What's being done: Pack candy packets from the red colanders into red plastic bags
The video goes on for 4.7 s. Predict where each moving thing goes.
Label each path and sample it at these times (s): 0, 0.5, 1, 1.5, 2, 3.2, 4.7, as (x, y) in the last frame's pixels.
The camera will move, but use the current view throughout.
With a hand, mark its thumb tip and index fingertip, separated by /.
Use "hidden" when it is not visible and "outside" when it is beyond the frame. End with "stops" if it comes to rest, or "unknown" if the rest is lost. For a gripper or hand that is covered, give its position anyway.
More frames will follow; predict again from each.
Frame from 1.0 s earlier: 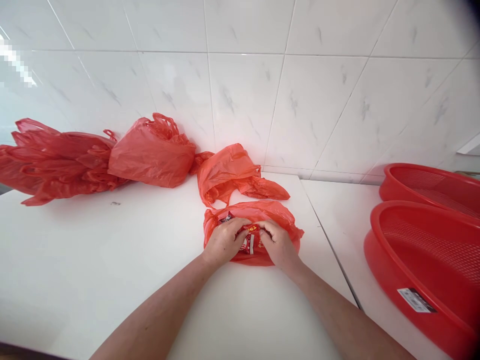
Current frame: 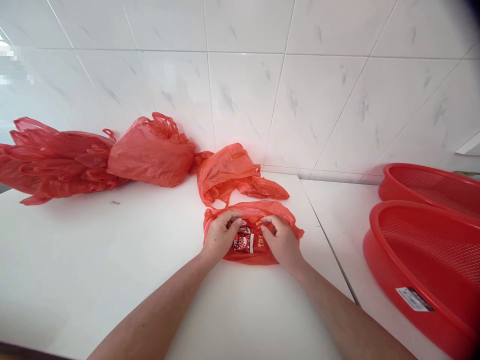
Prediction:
red candy packet with round white logo: hidden hidden hidden hidden hidden (249, 231) (245, 219)
left hand: (239, 220)/(243, 217) (245, 225)/(251, 222) (244, 227)/(250, 227) (240, 221)/(244, 222) (240, 227)/(246, 227) (247, 233)/(249, 231) (238, 222)/(241, 217)
right hand: (264, 226)/(261, 223) (249, 240)/(247, 245) (259, 228)/(259, 228) (266, 224)/(266, 225) (264, 232)/(260, 228) (258, 233)/(261, 240) (263, 227)/(262, 232)

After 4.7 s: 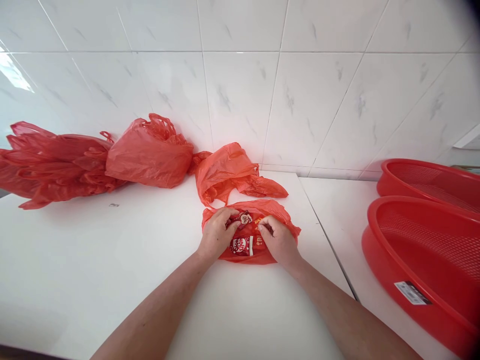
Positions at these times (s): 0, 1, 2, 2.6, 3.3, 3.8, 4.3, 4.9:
open red plastic bag: (251, 232) (251, 232) (251, 232) (251, 232) (253, 239) (254, 244) (258, 236) (248, 218)
red candy packet with white ends: (241, 245) (239, 225) (242, 242) (245, 242) (243, 248) (244, 251) (242, 244) (240, 243)
left hand: (237, 221)/(239, 216) (239, 221)/(237, 225) (243, 232)/(246, 234) (245, 232)/(244, 226) unknown
right hand: (262, 226)/(261, 231) (261, 239)/(257, 239) (253, 237)/(247, 232) (252, 237)/(248, 231) (256, 245)/(252, 236) (258, 244)/(254, 229) (257, 236)/(251, 228) (253, 239)/(247, 229)

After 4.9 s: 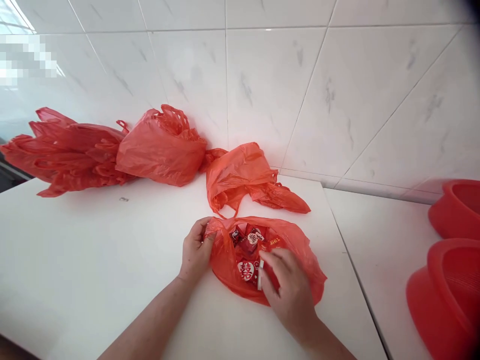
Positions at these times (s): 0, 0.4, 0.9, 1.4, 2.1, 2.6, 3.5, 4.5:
open red plastic bag: (264, 260) (258, 262) (253, 251) (258, 267) (247, 282) (244, 288) (249, 288) (251, 286)
red candy packet with round white logo: (253, 238) (253, 238) (253, 238) (253, 238) (257, 238) (258, 240) (265, 244) (258, 249)
left hand: (213, 231)/(214, 221) (207, 235)/(215, 223) (205, 232)/(214, 226) (211, 235)/(219, 230) (215, 237)/(225, 231) (218, 236)/(227, 231) stops
right hand: (265, 268)/(258, 253) (256, 278)/(248, 255) (260, 272)/(258, 250) (280, 255)/(279, 235) (256, 244)/(255, 227) (265, 247)/(259, 235) (271, 244)/(270, 237) (252, 279)/(257, 275)

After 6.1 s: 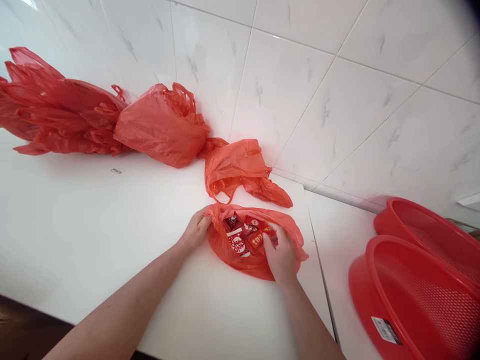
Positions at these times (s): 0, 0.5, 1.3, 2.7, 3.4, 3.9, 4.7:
right hand: (268, 234)/(268, 224) (235, 253)/(238, 232) (271, 242)/(270, 227) (269, 236)/(266, 237) (258, 236)/(253, 226) (252, 236)/(248, 227) (261, 231)/(258, 239)

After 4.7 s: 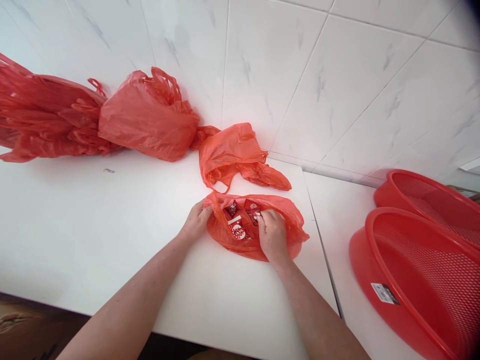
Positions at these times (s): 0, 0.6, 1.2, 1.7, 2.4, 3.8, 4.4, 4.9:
red candy packet with white ends: (238, 230) (238, 230) (238, 230) (238, 230) (238, 230) (248, 222) (240, 241) (240, 241)
dark maroon candy packet: (232, 209) (232, 209) (232, 209) (232, 209) (232, 209) (232, 209) (233, 209) (242, 214)
right hand: (260, 215)/(258, 224) (266, 214)/(259, 205) (260, 218)/(255, 213) (257, 236)/(255, 226) (252, 227)/(254, 223) (251, 224)/(248, 216) (233, 212)/(232, 203) (242, 215)/(238, 204)

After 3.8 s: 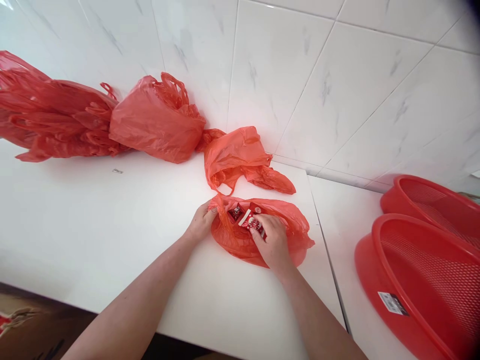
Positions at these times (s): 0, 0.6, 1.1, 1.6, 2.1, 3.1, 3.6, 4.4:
red candy packet with white ends: (253, 225) (245, 244) stops
dark maroon candy packet: (235, 212) (237, 211) (246, 217) (270, 219) (253, 222) (243, 222) stops
right hand: (255, 227)/(252, 219) (237, 215)/(236, 206) (246, 218)/(242, 207) (266, 217)/(266, 211) (254, 224)/(254, 220) (265, 230)/(253, 219) (259, 227)/(251, 220) (256, 223)/(248, 218)

